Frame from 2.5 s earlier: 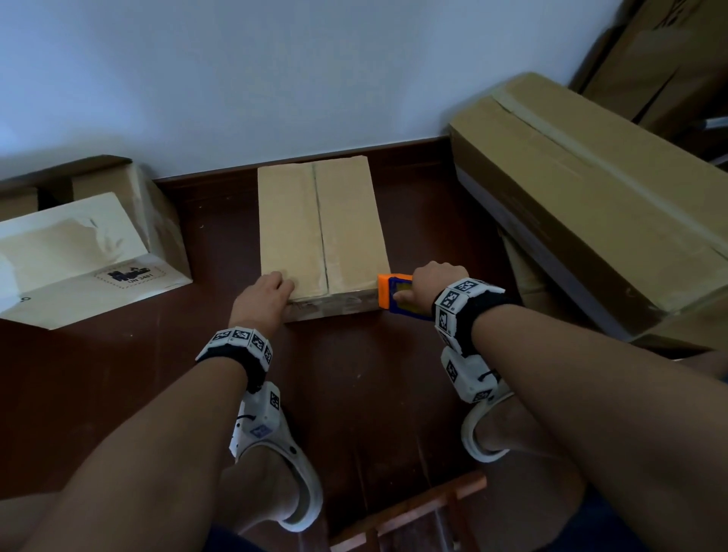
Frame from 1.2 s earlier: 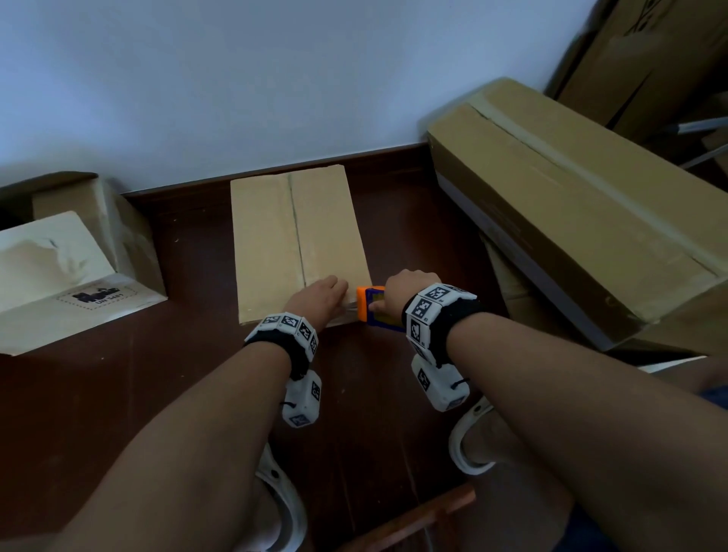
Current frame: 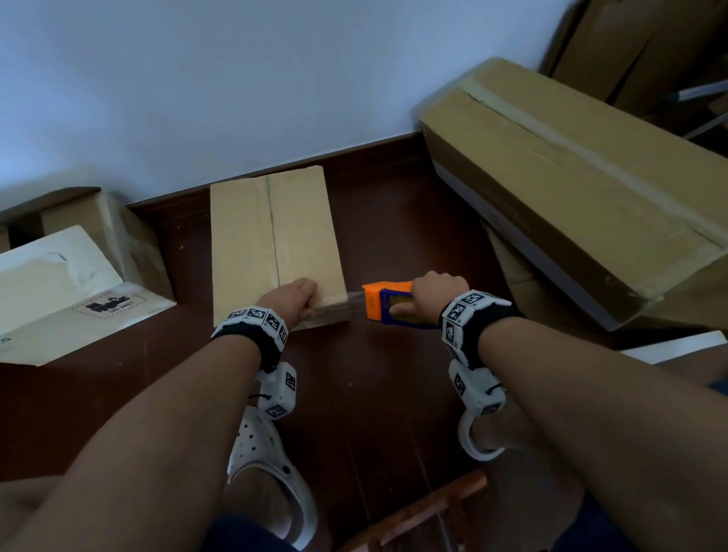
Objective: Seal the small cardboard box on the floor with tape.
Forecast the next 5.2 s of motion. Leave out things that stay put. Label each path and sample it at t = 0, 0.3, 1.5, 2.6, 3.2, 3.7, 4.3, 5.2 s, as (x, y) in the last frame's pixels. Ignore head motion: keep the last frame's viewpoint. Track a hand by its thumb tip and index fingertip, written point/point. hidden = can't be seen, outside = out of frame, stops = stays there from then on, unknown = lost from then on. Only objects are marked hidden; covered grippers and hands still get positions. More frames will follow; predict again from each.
small brown cardboard box: (275, 247) (274, 249) (271, 250) (274, 262) (274, 262) (272, 264) (275, 266) (281, 264)
orange and blue tape dispenser: (396, 303) (396, 299) (383, 277) (399, 298) (400, 295) (365, 300) (366, 303) (383, 301)
left hand: (310, 312)/(309, 302) (325, 313)/(314, 300) (324, 313)/(322, 296) (351, 324)/(356, 304) (353, 291)/(360, 278) (258, 323)/(202, 314) (256, 328)/(217, 320) (325, 336)/(335, 304)
right hand: (389, 308)/(424, 306) (389, 302)/(424, 303) (383, 279)/(401, 282) (399, 306)/(387, 303) (400, 303)/(385, 306) (321, 318)/(356, 330) (335, 316)/(367, 325) (344, 316)/(377, 323)

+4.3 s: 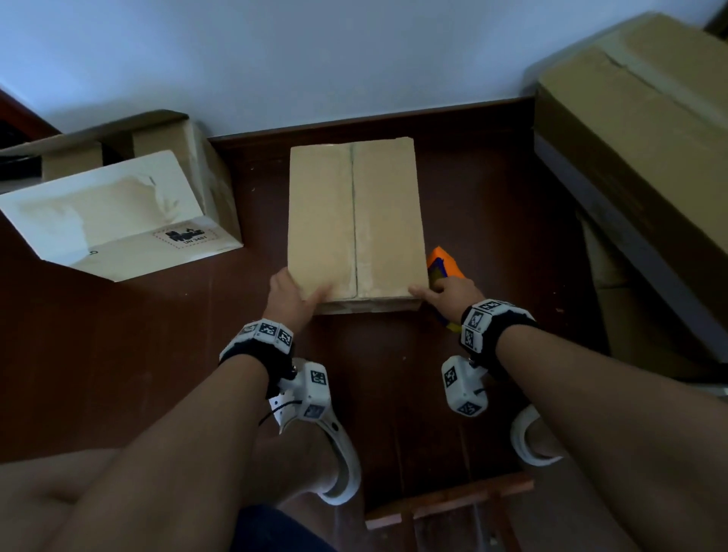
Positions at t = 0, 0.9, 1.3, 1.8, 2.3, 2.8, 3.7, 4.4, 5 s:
small brown cardboard box: (355, 223) (360, 223) (357, 225) (376, 227) (354, 217) (370, 221) (418, 208) stops
orange and blue tape dispenser: (446, 279) (462, 281) (471, 280) (505, 256) (504, 251) (496, 247) (466, 283) (460, 340) (447, 326)
left hand: (326, 284)/(286, 269) (395, 305)/(412, 274) (329, 268)/(326, 243) (387, 269)/(382, 254) (345, 281)/(307, 243) (349, 293)/(347, 246) (407, 230)/(413, 241) (406, 296)/(410, 302) (389, 287)/(392, 299)
right hand: (410, 287)/(443, 303) (417, 288)/(450, 303) (467, 295)/(452, 298) (492, 274)/(473, 273) (493, 272)/(471, 267) (495, 266)/(478, 231) (479, 302)/(480, 293) (447, 334)/(469, 346) (430, 320)/(471, 337)

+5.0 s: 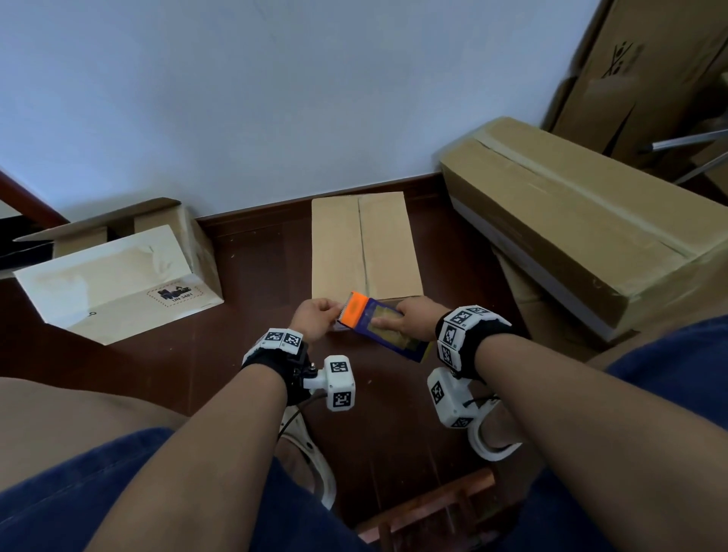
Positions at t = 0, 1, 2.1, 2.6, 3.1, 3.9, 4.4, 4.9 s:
orange and blue tape dispenser: (384, 324) (377, 315) (372, 314) (380, 312) (380, 310) (404, 313) (401, 303) (400, 302)
left hand: (342, 307)/(345, 315) (311, 308)/(312, 307) (301, 303)/(303, 305) (313, 299)/(314, 302) (311, 289)/(306, 295) (290, 297)/(288, 302) (308, 312)/(304, 310) (312, 312)/(308, 309)
right hand: (371, 320)/(403, 331) (366, 317)/(396, 319) (359, 317)/(390, 318) (370, 314)/(400, 315) (367, 311)/(400, 318) (393, 316)/(425, 315) (395, 303)/(419, 308) (396, 298)/(417, 304)

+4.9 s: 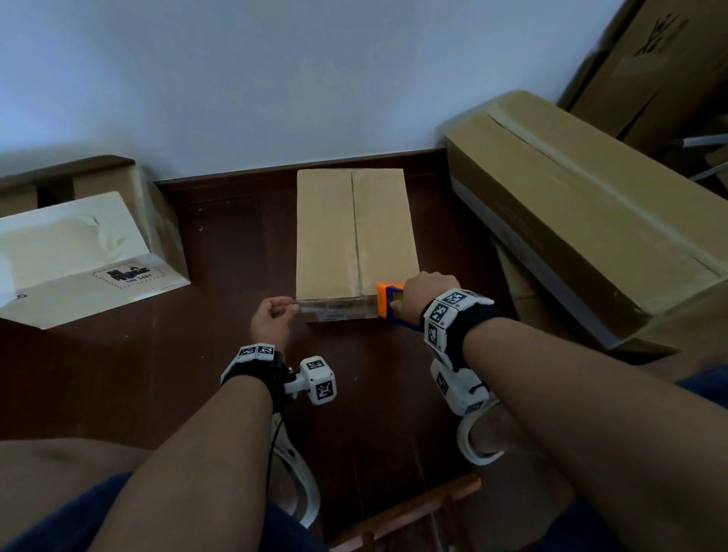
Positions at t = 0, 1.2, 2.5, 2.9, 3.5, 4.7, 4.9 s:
orange and blue tape dispenser: (400, 304) (389, 291) stops
left hand: (296, 306)/(291, 302) (290, 303)/(290, 297) (319, 302)/(320, 292) (319, 305)/(323, 288) (281, 278)/(278, 276) (294, 291)/(289, 290) (282, 286)/(283, 289)
right hand: (395, 299)/(419, 307) (386, 286)/(394, 278) (386, 283)/(394, 277) (384, 284)/(393, 277) (383, 283)/(395, 275) (385, 283)/(394, 277) (386, 287)/(395, 282)

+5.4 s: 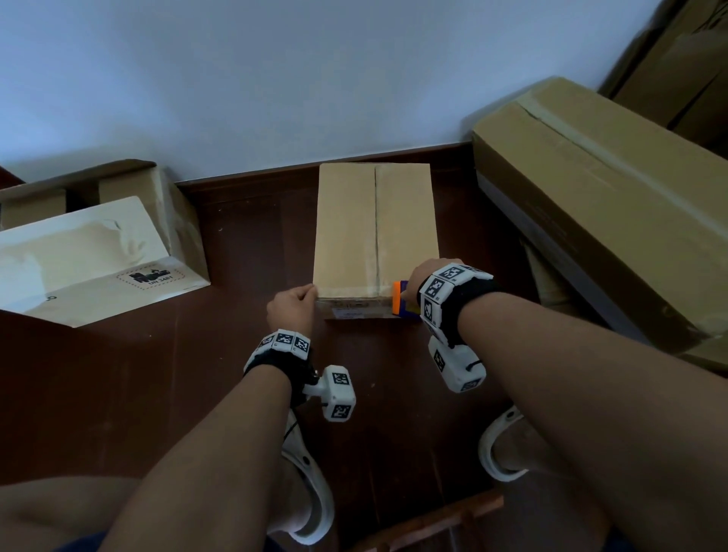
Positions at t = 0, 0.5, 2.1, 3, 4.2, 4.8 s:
small brown cardboard box: (377, 233) (377, 233) (380, 231) (356, 232) (364, 232) (364, 228)
orange and blue tape dispenser: (405, 298) (405, 298) (411, 297) (386, 305) (457, 307) (445, 305)
left hand: (313, 286)/(309, 284) (316, 292)/(317, 291) (366, 299)/(359, 284) (344, 302)/(346, 295) stops
right hand: (407, 295)/(417, 285) (405, 294)/(415, 283) (411, 289)/(424, 285) (379, 302)/(411, 309) (453, 312)/(487, 316) (437, 302)/(467, 308)

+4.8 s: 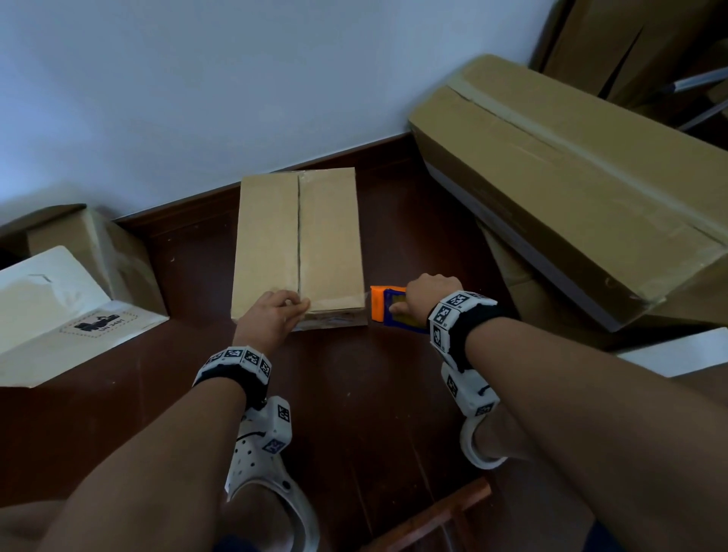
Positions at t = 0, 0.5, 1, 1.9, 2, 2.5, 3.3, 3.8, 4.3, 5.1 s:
small brown cardboard box: (299, 244) (296, 243) (293, 241) (299, 236) (299, 234) (300, 235) (289, 242) (286, 239) stops
orange and blue tape dispenser: (398, 307) (383, 299) (384, 305) (403, 274) (406, 265) (414, 274) (429, 274) (384, 263) (304, 214) (307, 230)
left hand: (299, 320)/(306, 309) (301, 318)/(309, 308) (305, 327)/(313, 315) (330, 305)/(339, 285) (344, 299)/(350, 278) (362, 292)/(376, 265) (378, 285)/(368, 287) (330, 312)/(324, 265) (293, 274)/(274, 252) (288, 294)/(256, 271)
right hand: (390, 305)/(421, 306) (379, 288)/(393, 283) (385, 308)/(397, 312) (402, 277)/(410, 262) (404, 276)/(392, 279) (420, 286)/(399, 293) (437, 284)/(415, 290) (389, 291)/(366, 281) (330, 230)/(285, 209) (357, 277)/(360, 277)

